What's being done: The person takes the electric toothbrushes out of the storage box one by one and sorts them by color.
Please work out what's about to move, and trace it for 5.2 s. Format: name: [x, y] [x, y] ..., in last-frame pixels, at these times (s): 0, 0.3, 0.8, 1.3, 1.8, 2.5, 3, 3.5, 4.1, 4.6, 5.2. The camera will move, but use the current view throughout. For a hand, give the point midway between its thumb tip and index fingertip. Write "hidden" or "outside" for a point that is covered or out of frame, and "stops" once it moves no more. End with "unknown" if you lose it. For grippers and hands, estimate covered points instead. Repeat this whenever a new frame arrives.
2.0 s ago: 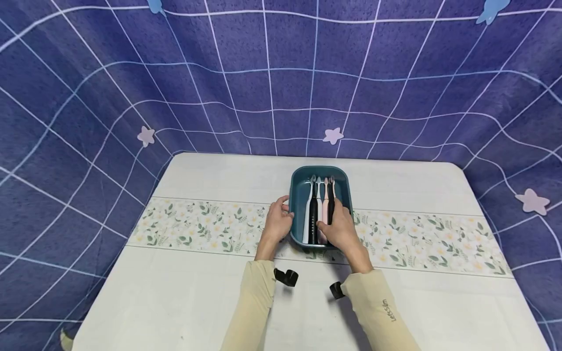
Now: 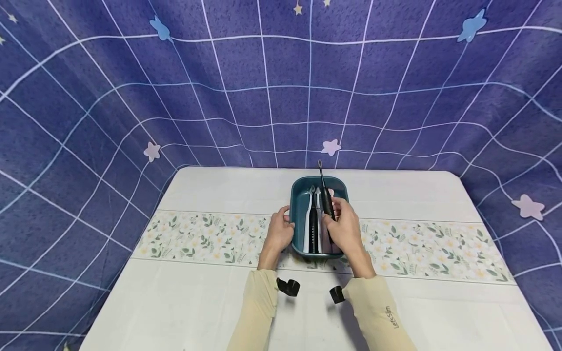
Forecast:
black electric toothbrush: [327, 197] [334, 194] [349, 186] [367, 184] [374, 186] [382, 189] stops
right hand: [322, 205] [329, 201] [344, 195] [361, 190] [368, 191] [375, 193] [374, 194] [372, 195] [372, 193] [381, 193] [375, 193]

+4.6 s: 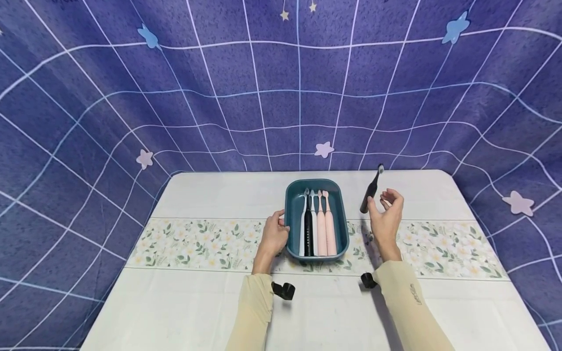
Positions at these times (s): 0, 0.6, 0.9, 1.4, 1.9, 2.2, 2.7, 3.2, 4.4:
black electric toothbrush with white markings: [308, 225] [308, 225] [308, 225] [308, 225] [308, 225] [308, 225] [308, 222] [307, 220] [311, 209]
right hand: [373, 194] [367, 194] [350, 197] [328, 202] [312, 212] [306, 218] [302, 221] [301, 222] [306, 207]

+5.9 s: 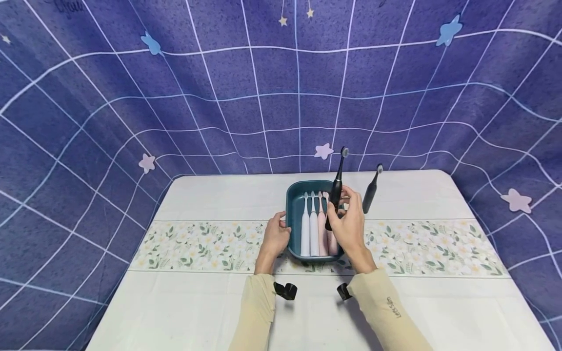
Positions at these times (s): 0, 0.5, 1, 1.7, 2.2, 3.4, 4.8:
black electric toothbrush with white markings: [335, 193] [353, 193] [369, 195] [386, 197] [389, 196] [389, 191] [389, 192]
right hand: [331, 195] [347, 195] [364, 198] [380, 200] [383, 198] stops

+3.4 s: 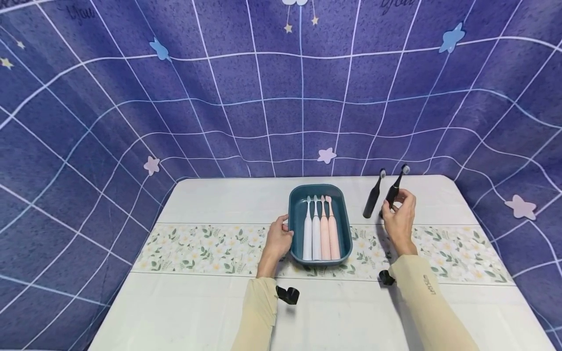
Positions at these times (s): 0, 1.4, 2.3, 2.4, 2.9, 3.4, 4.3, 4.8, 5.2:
right hand: [388, 196] [386, 199] [400, 199] [401, 199] [386, 204] [369, 206] [338, 207] [325, 210] [316, 213]

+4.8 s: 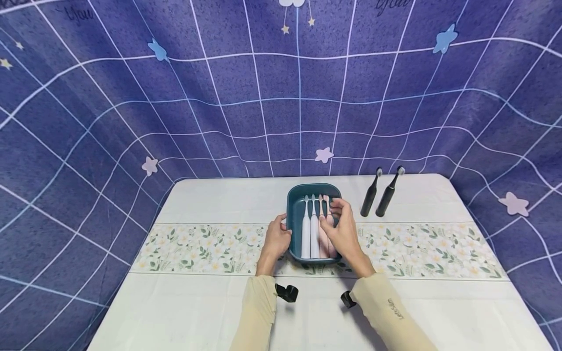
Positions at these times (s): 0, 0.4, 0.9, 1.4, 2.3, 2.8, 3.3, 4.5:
right hand: [322, 208] [314, 211] [309, 217] [301, 220] [295, 218] stops

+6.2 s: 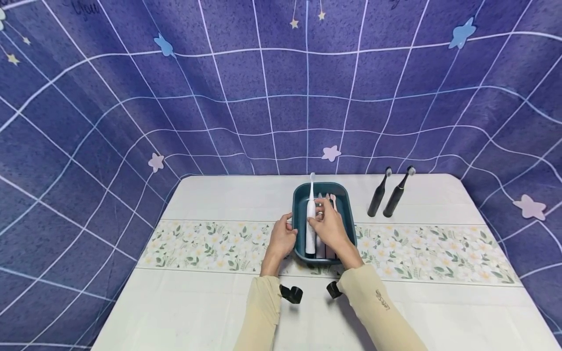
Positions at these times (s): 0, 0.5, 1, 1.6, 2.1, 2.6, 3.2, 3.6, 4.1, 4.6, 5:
white electric toothbrush: [311, 214] [313, 210] [318, 207] [328, 203] [339, 201] [354, 200] [373, 202] [378, 206] [379, 213] stops
right hand: [305, 209] [308, 205] [313, 203] [323, 201] [336, 198] [352, 197] [371, 200] [375, 205] [377, 211] [375, 212] [372, 214]

